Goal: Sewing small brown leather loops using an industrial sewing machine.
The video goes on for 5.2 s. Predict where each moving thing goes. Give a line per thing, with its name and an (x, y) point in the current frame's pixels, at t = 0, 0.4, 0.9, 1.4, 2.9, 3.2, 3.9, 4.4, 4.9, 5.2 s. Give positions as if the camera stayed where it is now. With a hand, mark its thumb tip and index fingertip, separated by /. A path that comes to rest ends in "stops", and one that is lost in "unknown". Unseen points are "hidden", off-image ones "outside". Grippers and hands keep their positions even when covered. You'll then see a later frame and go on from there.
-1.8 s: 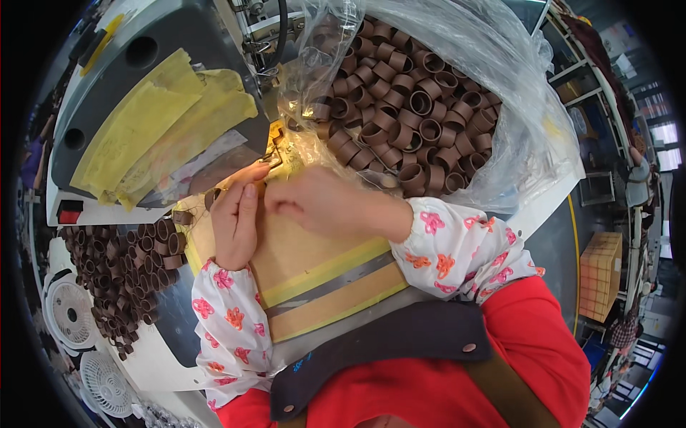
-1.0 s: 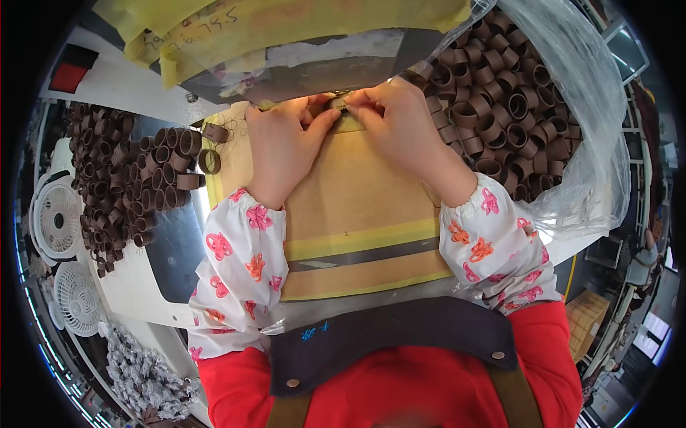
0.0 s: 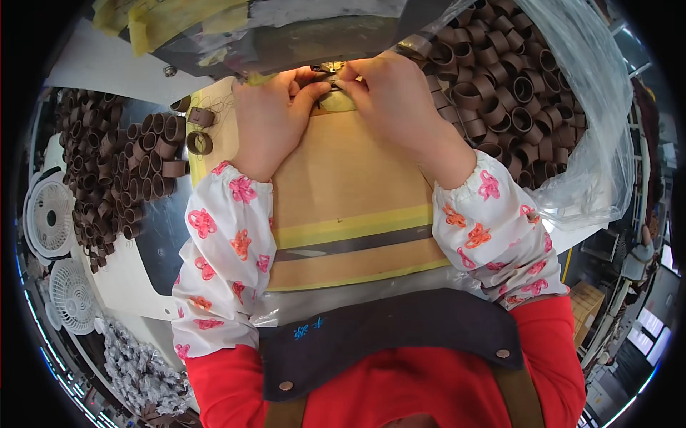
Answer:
small brown leather loop: (330, 81) (330, 81) (331, 86) hidden (238, 102) stops
small brown leather loop: hidden hidden hidden hidden (326, 109) (331, 95) (335, 82) stops
left hand: (327, 85)/(307, 78) (326, 86)/(308, 79) (319, 110)/(304, 121) (253, 116)/(251, 96) (317, 105)/(319, 95) (324, 101)/(319, 83) (329, 86)/(315, 79) stops
right hand: (353, 78)/(355, 78) (350, 80)/(353, 77) (337, 104)/(343, 89) (459, 67)/(467, 61) (336, 124)/(342, 96) (341, 109)/(347, 88) (352, 79)/(356, 78) (355, 80)/(361, 79) (340, 77)/(347, 74) (352, 79)/(360, 78)

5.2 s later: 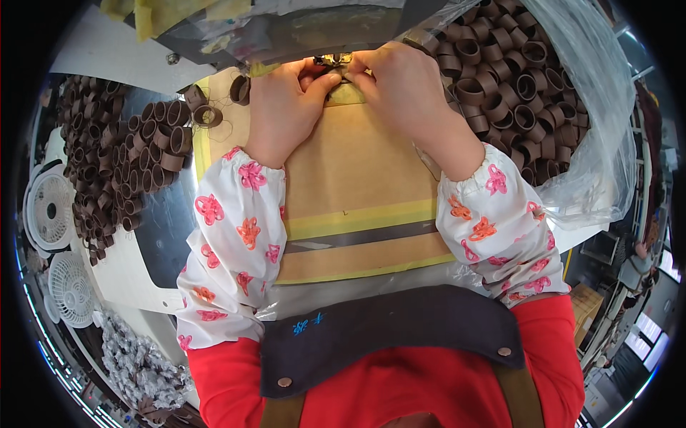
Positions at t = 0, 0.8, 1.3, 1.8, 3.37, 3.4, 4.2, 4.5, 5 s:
small brown leather loop: (339, 73) (237, 108) (237, 108) (237, 108) (237, 108) (237, 108) hidden hidden hidden
small brown leather loop: hidden (343, 101) (336, 84) (341, 81) (343, 73) (344, 71) (274, 82) (241, 91) (241, 91)
small brown leather loop: hidden hidden hidden hidden hidden hidden hidden (382, 57) (363, 95)
left hand: (334, 76)/(319, 71) (324, 77)/(335, 80) (326, 105)/(328, 80) (333, 97)/(323, 84) (332, 75)/(315, 75) (331, 75)/(314, 75) (275, 105)/(269, 90) (319, 87)/(312, 64) (325, 82)/(313, 73)
right hand: (357, 72)/(365, 71) (353, 113)/(350, 107) (352, 103)/(348, 89) (360, 92)/(364, 85) (361, 75)/(365, 73) (360, 76)/(363, 72) (470, 55)/(466, 51) (406, 81)/(394, 71) (353, 99)/(365, 94)

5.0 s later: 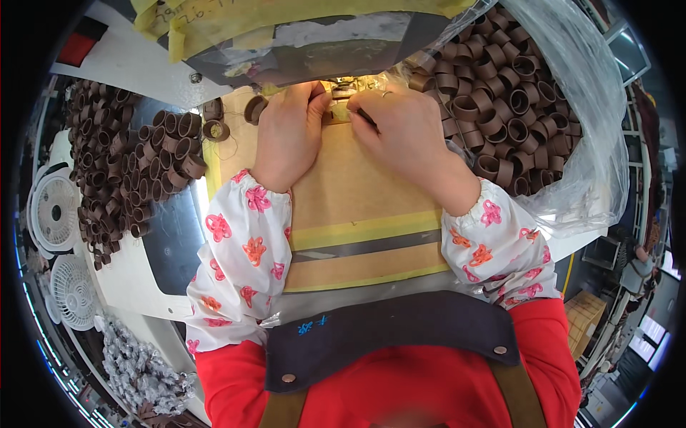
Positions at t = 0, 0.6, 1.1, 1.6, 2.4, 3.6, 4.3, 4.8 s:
small brown leather loop: (364, 113) (364, 110) (344, 104) (343, 92) stops
left hand: (329, 101)/(318, 92) (349, 124)/(347, 102) (333, 117)/(329, 101) (339, 99)/(325, 91) (330, 97)/(318, 89) stops
right hand: (355, 118)/(366, 112) (362, 109)/(365, 91) (365, 110)/(365, 101) (362, 95)/(364, 92) (357, 100)/(367, 97) (360, 94)/(366, 92) stops

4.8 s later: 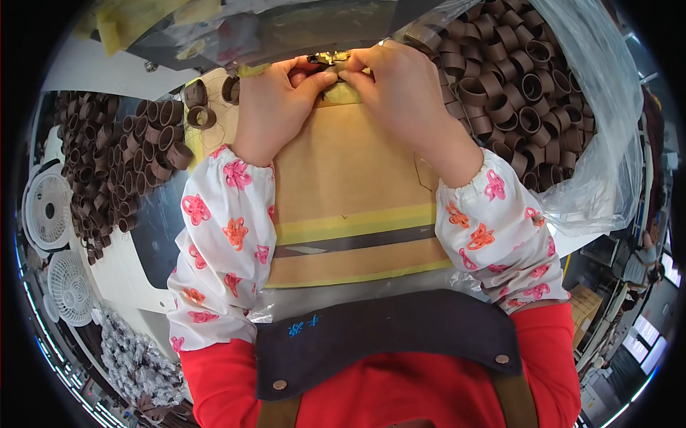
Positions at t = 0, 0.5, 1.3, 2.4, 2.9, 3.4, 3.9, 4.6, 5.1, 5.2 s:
small brown leather loop: (334, 73) (333, 70) (235, 90) (235, 90) (235, 90) (235, 90) (235, 90) hidden hidden hidden
small brown leather loop: hidden hidden hidden (330, 72) (334, 73) (337, 71) (325, 83) (230, 106) stops
small brown leather loop: hidden hidden hidden hidden hidden hidden hidden (537, 51) (342, 81) (337, 79)
left hand: (326, 75)/(312, 71) (325, 84)/(306, 79) (331, 103)/(335, 107) (324, 75)/(304, 82) (327, 74)/(306, 77) (327, 73)/(309, 78) (314, 103)/(298, 114) (304, 96)/(299, 68) (329, 84)/(315, 76) (337, 93)/(323, 83)
right hand: (348, 74)/(359, 70) (345, 77)/(355, 75) (329, 175)/(314, 164) (352, 72)/(359, 69) (355, 69)/(361, 70) (354, 71)/(361, 71) (336, 93)/(344, 84) (540, 49)/(545, 46) (355, 85)/(363, 67) (351, 87)/(359, 69)

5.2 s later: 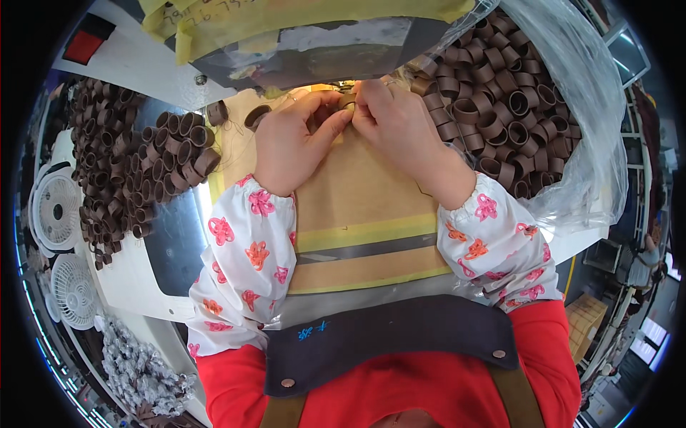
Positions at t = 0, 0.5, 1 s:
left hand: (346, 115)/(333, 105) (340, 109)/(326, 98) (335, 101)/(322, 94)

